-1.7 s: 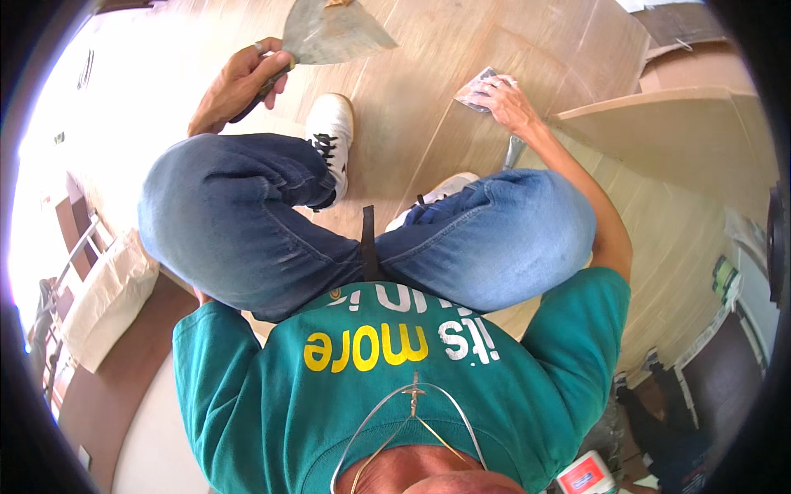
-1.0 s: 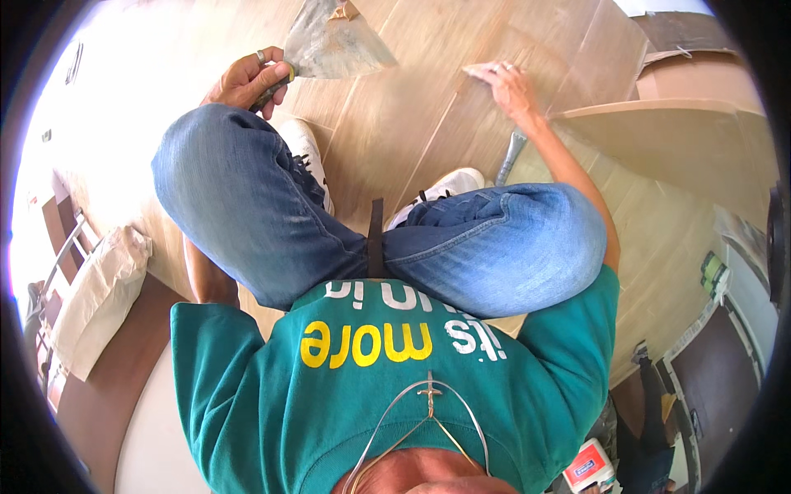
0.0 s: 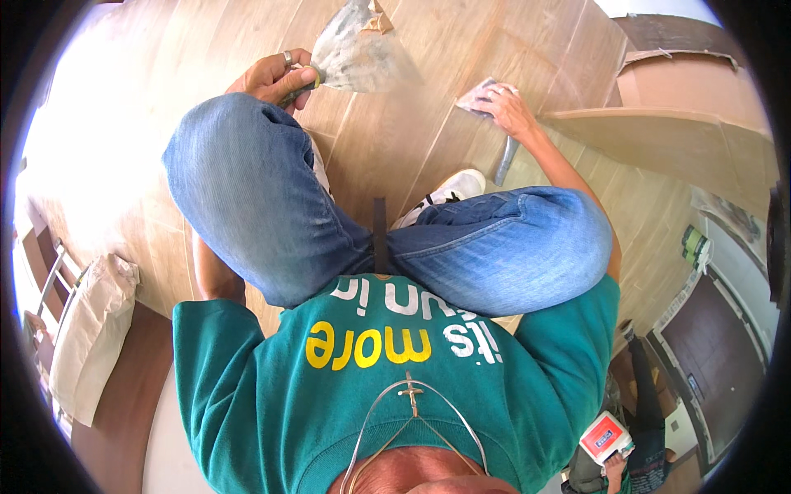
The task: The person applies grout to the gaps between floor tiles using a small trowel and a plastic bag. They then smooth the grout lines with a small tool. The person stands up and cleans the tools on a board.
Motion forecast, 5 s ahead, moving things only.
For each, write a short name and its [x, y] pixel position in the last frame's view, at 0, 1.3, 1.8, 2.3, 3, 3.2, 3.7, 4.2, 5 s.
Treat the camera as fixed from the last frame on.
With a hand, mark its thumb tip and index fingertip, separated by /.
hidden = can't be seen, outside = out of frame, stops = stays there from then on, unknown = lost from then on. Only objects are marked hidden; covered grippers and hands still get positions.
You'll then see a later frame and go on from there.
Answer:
wide metal putty knife with black handle: [346, 59] [370, 67] [360, 50] [355, 56] [356, 59] [356, 56] [355, 60] [367, 61] [373, 63]
small flat rectangular grout scraper: [480, 99] [458, 62] [489, 60] [484, 79] [483, 69] [491, 53] [492, 59] [471, 56] [450, 46]
left hand: [316, 69]/[312, 84] [348, 67]/[340, 86] [337, 57]/[334, 69] [332, 59]/[328, 77] [333, 61]/[324, 83] [334, 58]/[329, 79] [334, 62]/[329, 84] [336, 59]/[336, 74] [345, 61]/[343, 70]
right hand: [491, 108]/[468, 102] [488, 75]/[448, 64] [509, 67]/[478, 64] [499, 83]/[472, 78] [495, 78]/[473, 70] [505, 63]/[482, 50] [507, 63]/[483, 55] [477, 67]/[461, 49] [476, 59]/[435, 47]

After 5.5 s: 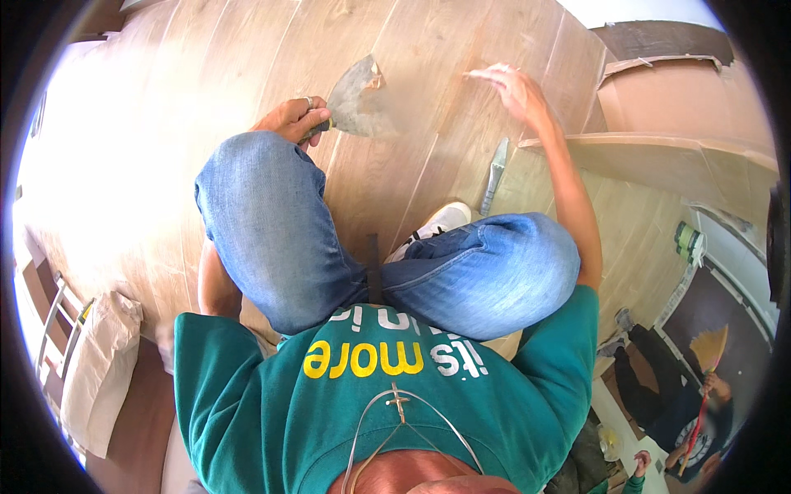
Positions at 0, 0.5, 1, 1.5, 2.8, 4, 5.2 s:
wide metal putty knife with black handle: [351, 106] [339, 112] [340, 111] [337, 111] [356, 117] [341, 139] [339, 57]
small flat rectangular grout scraper: [486, 75] [479, 59] [483, 70] [475, 68] [406, 95] [400, 93] hidden
left hand: [330, 112]/[330, 126] [316, 116]/[312, 134] [316, 115]/[312, 133] [313, 115]/[311, 133] [323, 118]/[326, 135] [315, 144]/[307, 165] [282, 123]/[298, 104]
right hand: [495, 83]/[473, 76] [496, 61]/[471, 56] [501, 71]/[476, 69] [494, 72]/[470, 70] [419, 114]/[396, 102] [404, 100]/[384, 86] [341, 115]/[327, 104]

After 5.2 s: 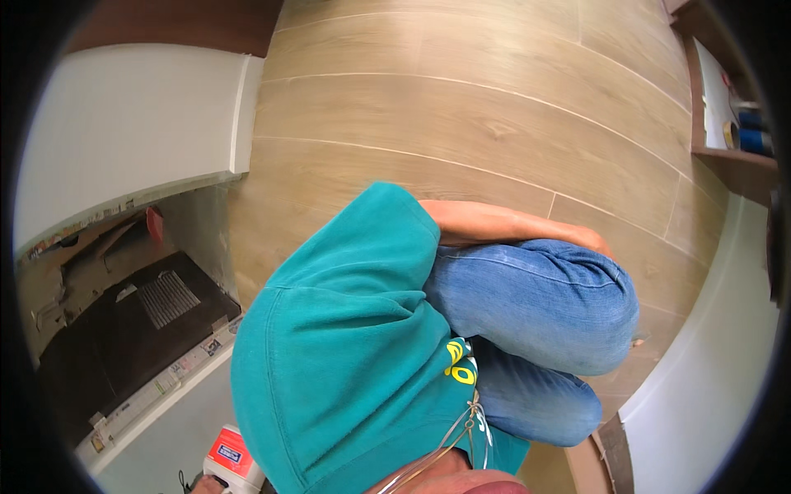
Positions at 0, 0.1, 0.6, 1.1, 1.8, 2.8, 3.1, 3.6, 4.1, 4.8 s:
wide metal putty knife with black handle: [639, 340] [650, 315] [661, 299] [661, 306] [651, 321] [585, 238] [616, 228] [614, 305] [595, 313] [525, 423]
small flat rectangular grout scraper: hidden hidden hidden hidden hidden [569, 271] [560, 276] [467, 364] [448, 354] [462, 367]
left hand: [609, 285]/[612, 285] [617, 283]/[624, 283] [618, 261]/[631, 263] [618, 256]/[631, 254] [613, 278]/[617, 280] [578, 222]/[563, 220] [598, 209]/[590, 209] [613, 297]/[606, 280] [600, 306]/[598, 293] [527, 431]/[535, 410]
right hand: [586, 287]/[594, 273] [583, 276]/[590, 260] [572, 255]/[579, 237] [567, 251]/[575, 234] [564, 257]/[577, 242] [566, 275]/[576, 274] [556, 285]/[564, 280] [470, 374]/[478, 364] [448, 363]/[450, 359] [456, 377]/[463, 364]

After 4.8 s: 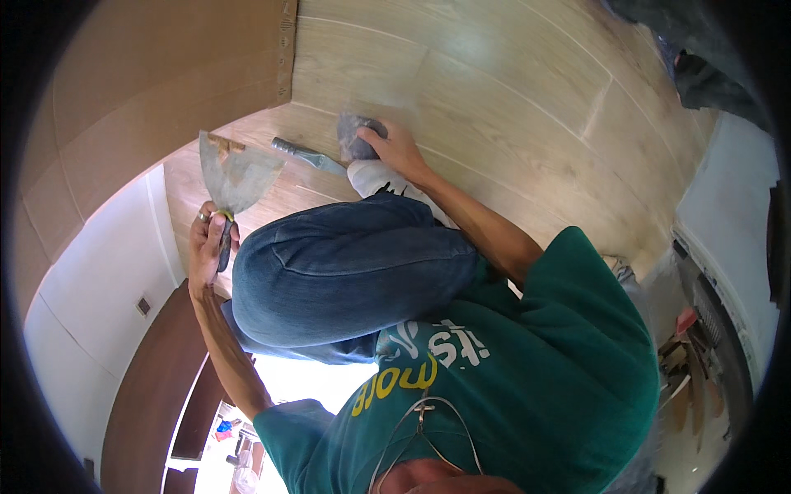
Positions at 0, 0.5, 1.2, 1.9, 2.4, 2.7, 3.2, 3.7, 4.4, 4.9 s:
wide metal putty knife with black handle: [234, 183] [270, 183] [268, 177] [260, 205] [262, 207] [264, 207] [268, 210] [274, 195] [266, 191] [272, 204]
small flat rectangular grout scraper: [360, 135] [335, 125] [399, 121] [419, 138] [432, 136] [428, 136] [427, 129] [330, 154] [411, 125] [430, 118]
left hand: [220, 212]/[228, 213] [259, 205]/[265, 211] [253, 198]/[260, 203] [246, 222]/[250, 231] [249, 223]/[254, 231] [253, 226]/[256, 234] [255, 227]/[261, 233] [261, 212]/[270, 218] [255, 209]/[260, 212] [261, 223]/[265, 224]
right hand: [362, 129]/[366, 127] [355, 125]/[322, 133] [416, 119]/[390, 122] [438, 145]/[415, 147] [446, 146]/[423, 147] [440, 145]/[420, 148] [446, 134]/[419, 137] [344, 154]/[309, 156] [440, 118]/[411, 119] [451, 120]/[424, 125]

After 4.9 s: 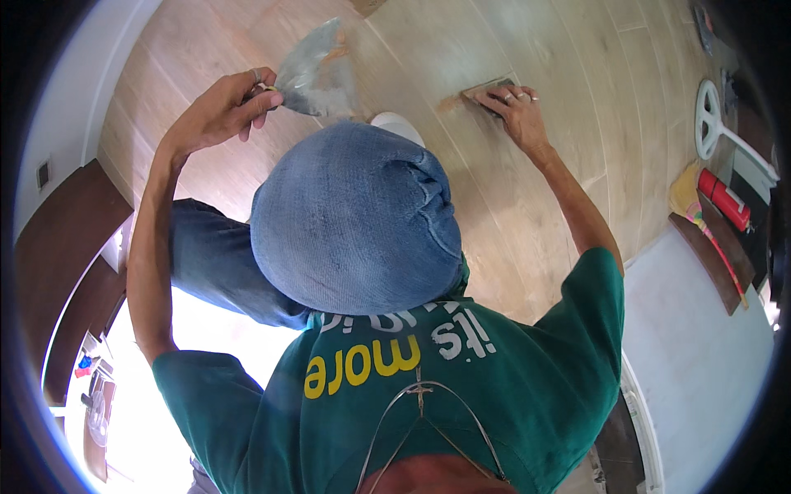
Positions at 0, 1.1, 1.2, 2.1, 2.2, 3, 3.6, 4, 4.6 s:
small flat rectangular grout scraper: [487, 95] [479, 107] [470, 100] [503, 94] [498, 89] [520, 78] stops
right hand: [504, 108]/[478, 96] [493, 119]/[469, 109] [486, 112]/[462, 101] [521, 107]/[494, 96] [515, 102]/[490, 89] [538, 93]/[513, 76] [537, 94]/[514, 78] [538, 84]/[515, 72] [546, 88]/[519, 74]

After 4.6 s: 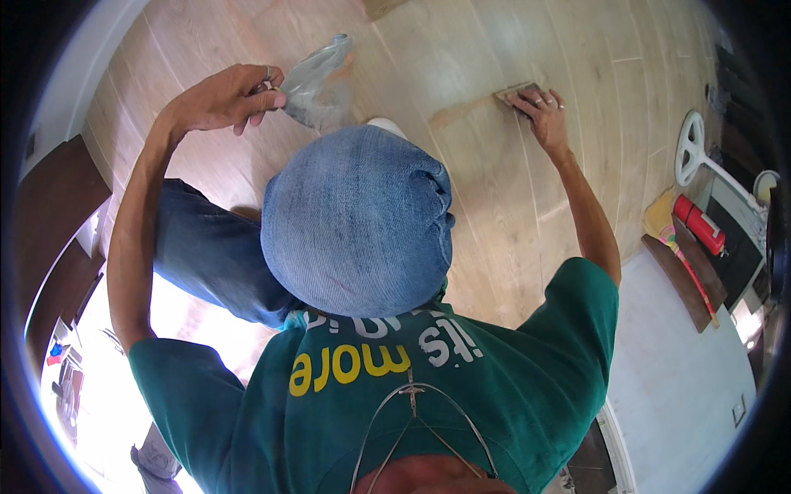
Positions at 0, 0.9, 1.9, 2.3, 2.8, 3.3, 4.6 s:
small flat rectangular grout scraper: [517, 99] [514, 102] [507, 101] [482, 102] [478, 117] [498, 108] [460, 130]
right hand: [535, 110]/[510, 94] [530, 111]/[503, 96] [520, 111]/[502, 100] [501, 113]/[478, 98] [489, 127]/[469, 112] [511, 124]/[489, 105] [470, 143]/[449, 129]

